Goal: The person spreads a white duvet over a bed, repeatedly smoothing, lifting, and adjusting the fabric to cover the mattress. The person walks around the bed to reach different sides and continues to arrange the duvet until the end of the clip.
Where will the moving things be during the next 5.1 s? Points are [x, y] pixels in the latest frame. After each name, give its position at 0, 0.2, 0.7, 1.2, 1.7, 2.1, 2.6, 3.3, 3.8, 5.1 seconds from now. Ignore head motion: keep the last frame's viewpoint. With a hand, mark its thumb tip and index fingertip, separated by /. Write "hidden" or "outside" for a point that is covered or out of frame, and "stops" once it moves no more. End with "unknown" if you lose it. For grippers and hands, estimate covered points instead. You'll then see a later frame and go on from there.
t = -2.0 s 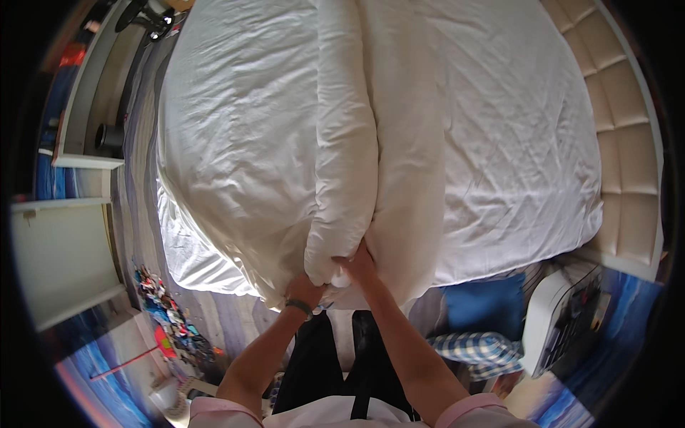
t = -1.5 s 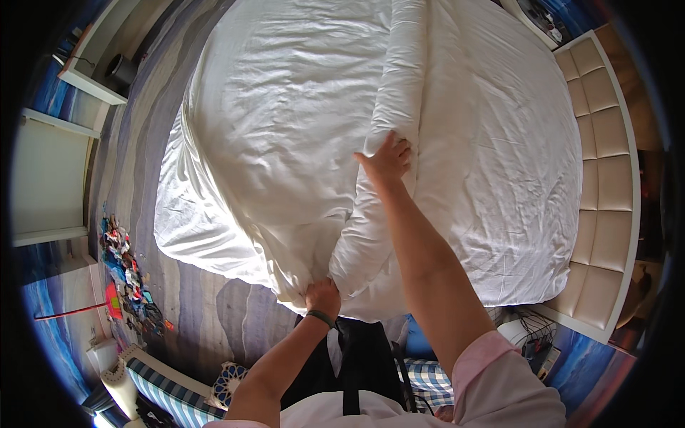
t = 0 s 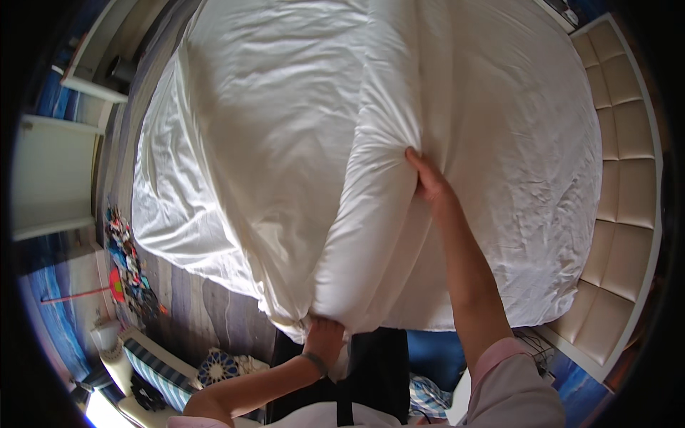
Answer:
white duvet: [321, 150] [335, 135] [327, 104] [323, 130] [330, 151] [353, 166] [351, 179] [330, 204] [346, 135] [406, 121]
left hand: [344, 339]/[337, 327] [329, 323]/[333, 318] [354, 295]/[355, 278] [357, 321]/[354, 317] [358, 281]/[339, 253] [397, 292]/[394, 281] [408, 279]/[403, 269] [323, 371]/[317, 365] [398, 318]/[377, 292] [411, 74]/[400, 74]
right hand: [407, 146]/[396, 150] [406, 148]/[394, 150] [340, 105]/[348, 77] [383, 101]/[384, 97] [394, 98]/[397, 86] [414, 97]/[423, 79] [395, 228]/[432, 203] [410, 207]/[428, 199] [414, 212]/[426, 203] [427, 213]/[422, 203]

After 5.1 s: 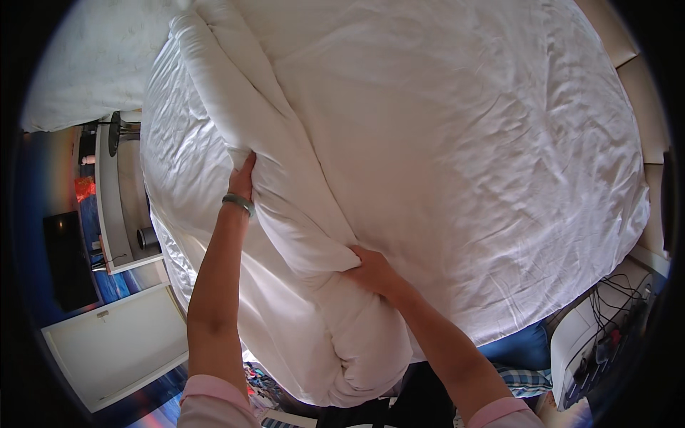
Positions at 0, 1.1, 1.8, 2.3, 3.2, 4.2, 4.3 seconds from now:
white duvet: [268, 203] [310, 244] [274, 229] [261, 226] [257, 238] [277, 213] [280, 213]
left hand: [251, 153]/[256, 150] [342, 196]/[309, 178] [337, 339]/[326, 320] [348, 343]/[327, 313] [334, 347]/[322, 331] [412, 328]/[406, 320] [414, 327]/[408, 318]
right hand: [339, 270]/[341, 256] [396, 289]/[404, 275] [352, 308]/[357, 304] [301, 267]/[304, 260] [322, 250]/[311, 238] [306, 137]/[298, 127] [304, 141]/[296, 130]

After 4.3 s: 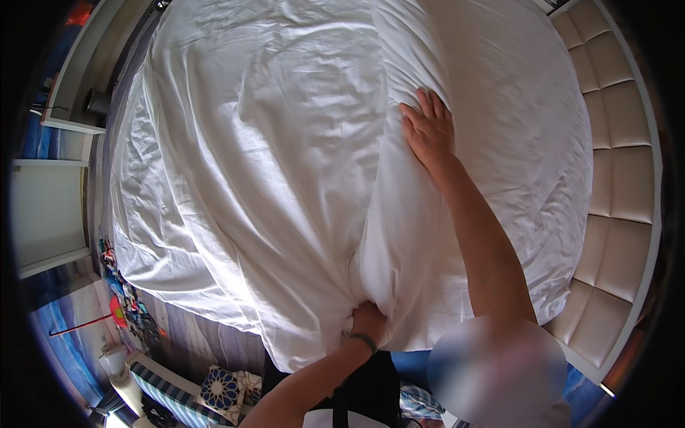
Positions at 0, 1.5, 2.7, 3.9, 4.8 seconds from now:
white duvet: [321, 160] [301, 141] [271, 139] [266, 100] [223, 129]
left hand: [383, 318]/[377, 309] [366, 343]/[354, 313] [229, 297]/[226, 284] [248, 340]/[249, 332] [143, 310]/[144, 303]
right hand: [408, 121]/[407, 108] [388, 262]/[394, 240] [373, 283]/[386, 263] [286, 287]/[299, 269] [213, 236]/[241, 233]

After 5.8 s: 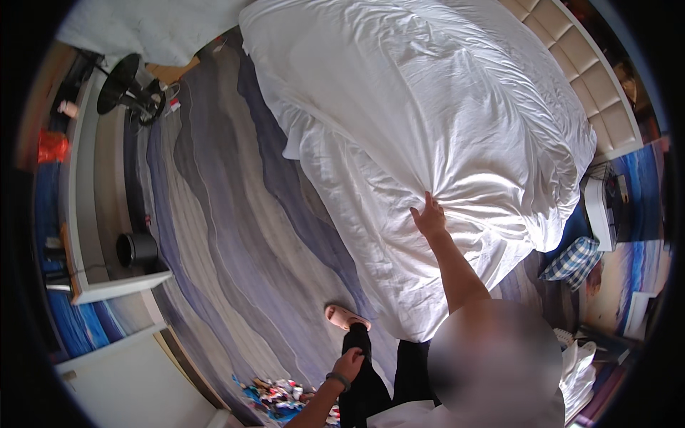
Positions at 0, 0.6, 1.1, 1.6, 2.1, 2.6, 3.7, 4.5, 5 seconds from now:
white duvet: [428, 118] [417, 105] [399, 80] [383, 53] [357, 45] [368, 46] [374, 19] [362, 17] [360, 10]
left hand: [364, 356]/[359, 350] [329, 289]/[328, 278] [320, 143]/[328, 122] [294, 134]/[307, 129] [223, 81]/[227, 81] [241, 37]/[250, 36] [337, 2]/outside outside outside
right hand: [411, 210]/[429, 191] [407, 209]/[417, 194] [416, 203]/[426, 205] [291, 83]/[311, 74] [300, 101]/[323, 91] [292, 90]/[319, 93] [296, 19]/[310, 29] [299, 16]/[312, 24] outside

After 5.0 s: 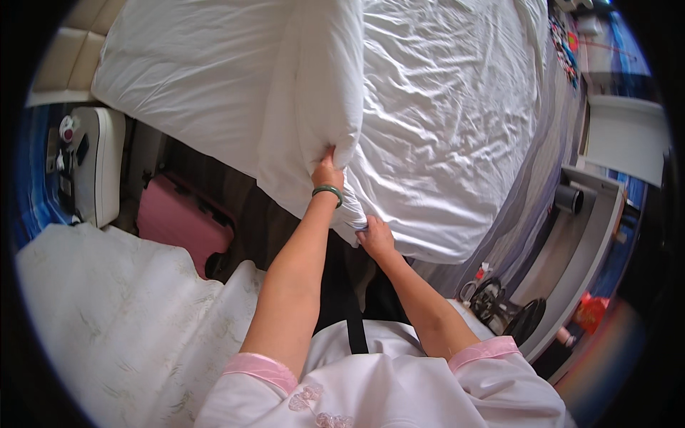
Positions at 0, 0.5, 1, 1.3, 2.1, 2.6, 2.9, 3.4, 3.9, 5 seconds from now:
white duvet: [396, 96] [412, 140] [424, 112] [451, 109] [433, 114] [397, 101] [390, 92] [387, 88] [381, 87] [369, 79]
left hand: [339, 164]/[333, 145] [336, 159]/[327, 146] [301, 147]/[294, 135] [299, 139]/[291, 128] [281, 135]/[273, 123] [287, 157]/[281, 146] [293, 160]/[289, 146] [274, 160]/[275, 146] [267, 159]/[269, 144] [258, 152]/[248, 146]
right hand: [358, 232]/[367, 218] [374, 249]/[384, 242] [431, 248]/[425, 250] [437, 262]/[431, 268] [422, 248]/[434, 237] [301, 261]/[314, 235] [303, 253]/[303, 254] [312, 166]/[294, 172] [295, 162]/[282, 157] [270, 220]/[283, 194]

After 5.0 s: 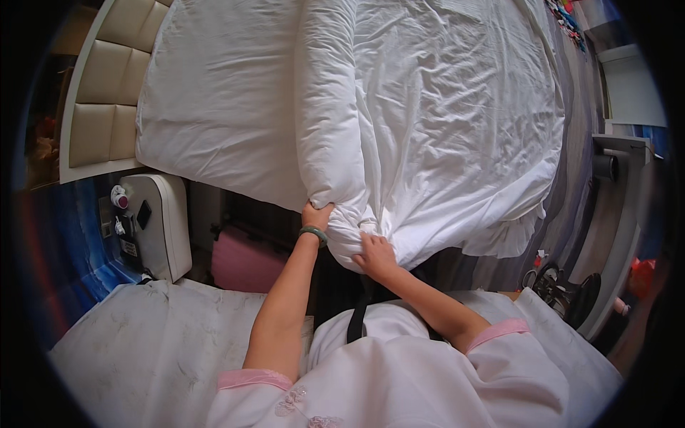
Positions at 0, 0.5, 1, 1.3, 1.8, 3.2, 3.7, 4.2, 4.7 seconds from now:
white duvet: [412, 118] [393, 116] [396, 114] [400, 94] [410, 77] [379, 82] [350, 93] [355, 124] [352, 123]
left hand: [333, 202]/[320, 197] [318, 190]/[324, 181] [300, 192]/[306, 183] [300, 192]/[306, 184] [299, 199]/[307, 187] [259, 131]/[257, 130] [247, 131]/[243, 128] [263, 194]/[249, 183] [262, 194]/[269, 189]
right hand: [356, 257]/[363, 233] [394, 286]/[404, 287] [371, 228]/[379, 220] [374, 239]/[379, 239] [368, 167]/[369, 165] [253, 176]/[272, 158] [264, 235]/[273, 217] [269, 239]/[273, 219] [311, 217]/[325, 225]

